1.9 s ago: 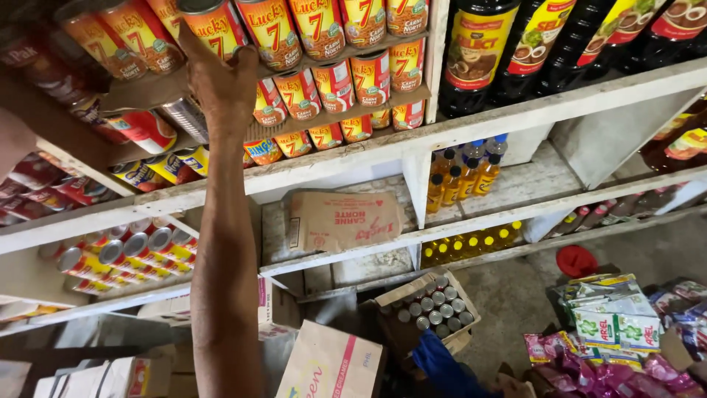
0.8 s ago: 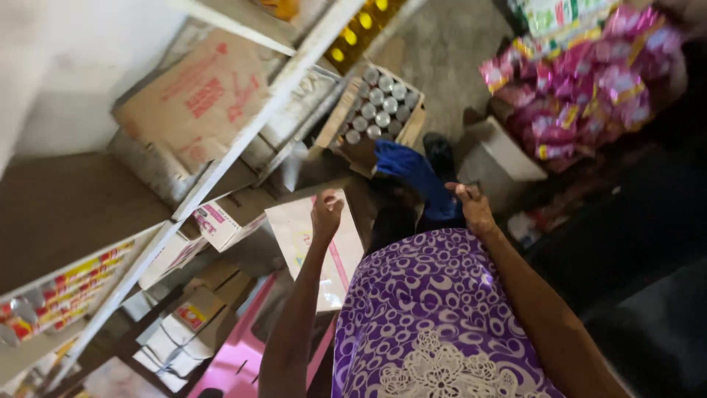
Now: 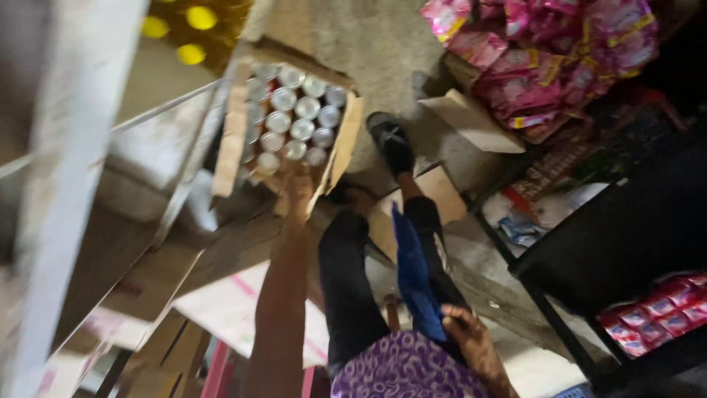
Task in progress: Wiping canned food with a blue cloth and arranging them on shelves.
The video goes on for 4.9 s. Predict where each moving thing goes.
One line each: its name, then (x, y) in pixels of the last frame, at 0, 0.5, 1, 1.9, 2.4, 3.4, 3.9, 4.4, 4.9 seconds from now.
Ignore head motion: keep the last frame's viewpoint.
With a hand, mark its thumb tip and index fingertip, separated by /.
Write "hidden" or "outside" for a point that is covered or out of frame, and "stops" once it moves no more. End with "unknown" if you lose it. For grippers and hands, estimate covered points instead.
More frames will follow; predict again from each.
blue cloth: (415, 276) (406, 264) (404, 265) outside outside outside outside outside outside
orange Lucky 7 can: hidden (290, 153) (279, 208) outside outside outside outside outside outside
left hand: (297, 158)/(295, 170) (299, 141)/(259, 138) (279, 210)/(270, 210) outside unknown
right hand: (445, 324)/(442, 310) (443, 334)/(447, 321) (436, 328)/(429, 315) outside outside unknown

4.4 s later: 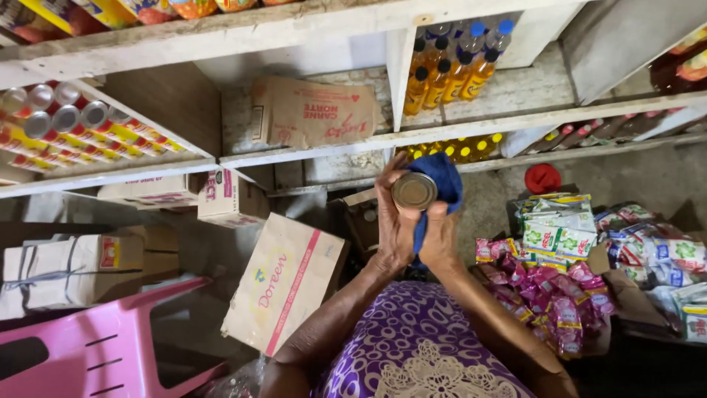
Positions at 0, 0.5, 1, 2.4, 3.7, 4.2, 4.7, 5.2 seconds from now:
blue cloth: (440, 188) (414, 208) (420, 212) (379, 188) (395, 196) (388, 235) (410, 185) (390, 212)
orange Lucky 7 can: (413, 195) (396, 193) (399, 204) (356, 185) (376, 197) (374, 195) (378, 196) hidden
left hand: (411, 209)/(409, 174) (371, 179)/(385, 166) (380, 191)/(390, 175) (337, 162)/(356, 167) (400, 211)/(384, 171) (395, 199)/(376, 168) (356, 166)/(379, 172) (372, 167)/(394, 172)
right hand: (404, 211)/(424, 194) (408, 200)/(401, 204) (433, 174)/(408, 180) (367, 231)/(365, 193) (400, 217)/(397, 195) (393, 224)/(389, 207) (440, 180)/(414, 172) (377, 167)/(363, 140)

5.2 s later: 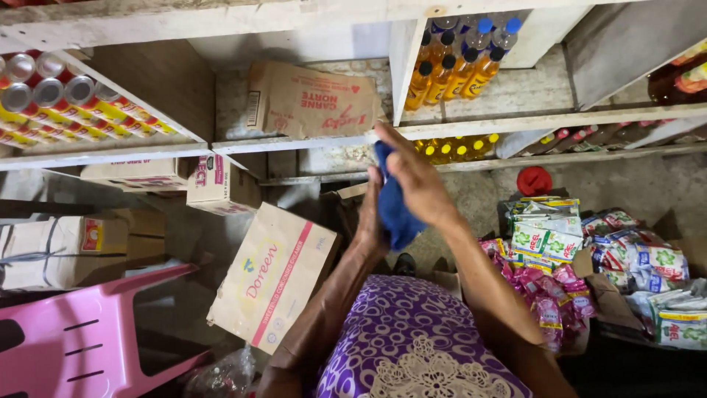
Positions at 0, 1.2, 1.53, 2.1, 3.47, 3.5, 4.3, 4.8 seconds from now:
blue cloth: (395, 205) (406, 190) (404, 212) (421, 224) (453, 194) (453, 197) (439, 195) (409, 194)
orange Lucky 7 can: hidden (395, 172) (389, 162) (419, 178) (422, 181) (421, 180) (410, 174) (394, 164)
left hand: (381, 157)/(401, 164) (391, 164)/(398, 163) (391, 159)/(385, 161) (437, 191)/(417, 147) (436, 199)/(410, 161) (434, 199)/(409, 161) (440, 192)/(408, 147) (400, 157)/(404, 154)
right hand: (386, 158)/(374, 128) (405, 137)/(405, 111) (402, 165)/(408, 134) (436, 174)/(422, 180) (470, 160)/(458, 157) (482, 156)/(467, 157) (442, 185)/(443, 169) (412, 170)/(413, 131)

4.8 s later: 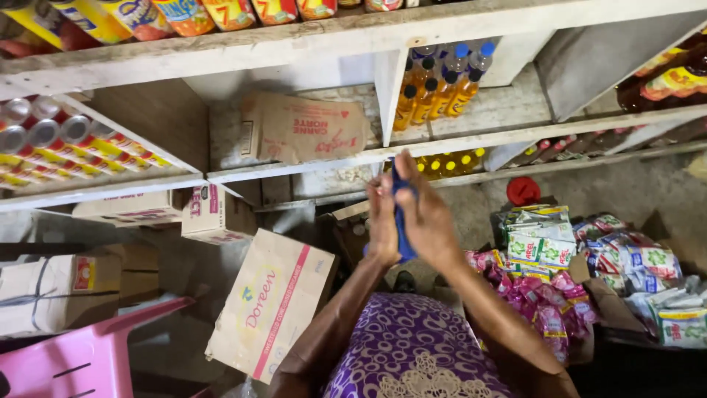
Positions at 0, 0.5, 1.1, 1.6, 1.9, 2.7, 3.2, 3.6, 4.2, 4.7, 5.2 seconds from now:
blue cloth: (400, 216) (386, 209) (379, 234) (421, 177) (409, 214) (414, 185) (413, 203) (453, 143) (443, 166) (423, 165) (398, 170)
orange Lucky 7 can: (383, 188) (378, 178) (383, 182) (418, 219) (385, 182) (367, 174) (385, 144) (432, 193) (426, 198) (386, 177) (348, 169)
left hand: (388, 181)/(392, 177) (365, 168)/(368, 163) (368, 172)/(378, 166) (417, 217)/(418, 182) (382, 159)/(367, 152) (386, 153)/(360, 133) (378, 143)/(372, 120) (412, 177)/(424, 150) (417, 192)/(400, 158) (428, 184)/(375, 147) (384, 182)/(346, 135)
right hand: (400, 193)/(398, 157) (374, 196)/(391, 152) (406, 171)/(394, 161) (434, 137)/(402, 124) (402, 190)/(402, 151) (435, 189)/(430, 192) (426, 235)/(426, 200) (451, 163)/(434, 166) (456, 130)/(402, 128) (418, 162)/(418, 152) (385, 187)/(386, 159)

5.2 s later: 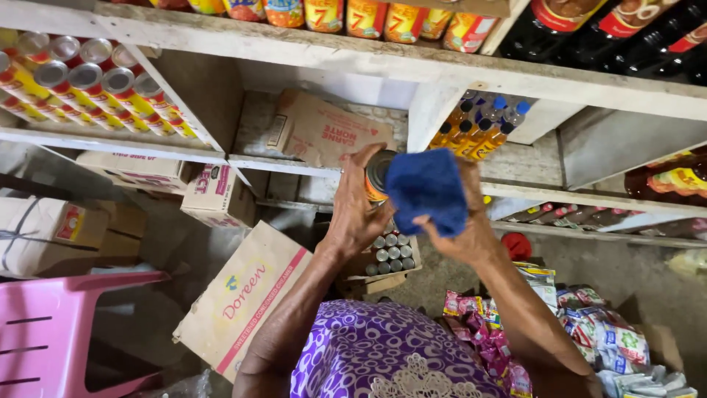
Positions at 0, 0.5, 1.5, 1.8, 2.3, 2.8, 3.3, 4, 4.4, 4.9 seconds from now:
blue cloth: (426, 190) (375, 163) outside outside outside outside (327, 9) (409, 213) (424, 296) (384, 360)
orange Lucky 7 can: (379, 177) (324, 106) outside outside outside outside outside hidden hidden hidden
left hand: (409, 198)/(386, 145) (347, 108)/(321, 80) outside outside outside outside outside (347, 222)/(345, 212) (327, 282)/(324, 275) (371, 277)/(360, 270)
right hand: (410, 203)/(418, 176) (363, 144)/(363, 136) outside outside outside outside outside (438, 209)/(434, 212) (432, 301)/(427, 309) (404, 370)/(389, 371)

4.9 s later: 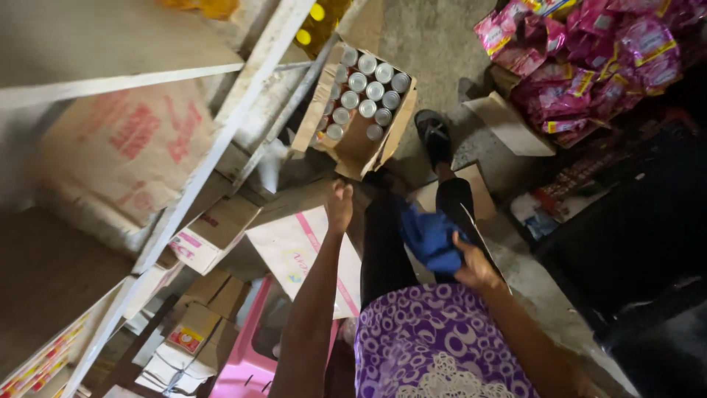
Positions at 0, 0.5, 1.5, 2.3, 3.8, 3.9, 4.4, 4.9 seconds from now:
blue cloth: (429, 235) (437, 218) (418, 190) (312, 282) (312, 220) (289, 239) (256, 310) (260, 306)
orange Lucky 7 can: (374, 134) (374, 134) (341, 161) hidden (325, 154) (329, 147) hidden hidden
left hand: (351, 185)/(340, 182) (377, 115)/(366, 114) (346, 168)/(331, 152) (276, 247)/(265, 224) (312, 251)/(261, 225) (309, 233)/(267, 216) (331, 263)/(301, 261) (333, 273)/(311, 259)
right hand: (450, 231)/(442, 234) (458, 240)/(440, 248) (444, 194)/(423, 195) (278, 277)/(282, 237) (282, 186)/(296, 194) (289, 230)/(304, 213) (274, 337)/(258, 293) (283, 321)/(266, 289)

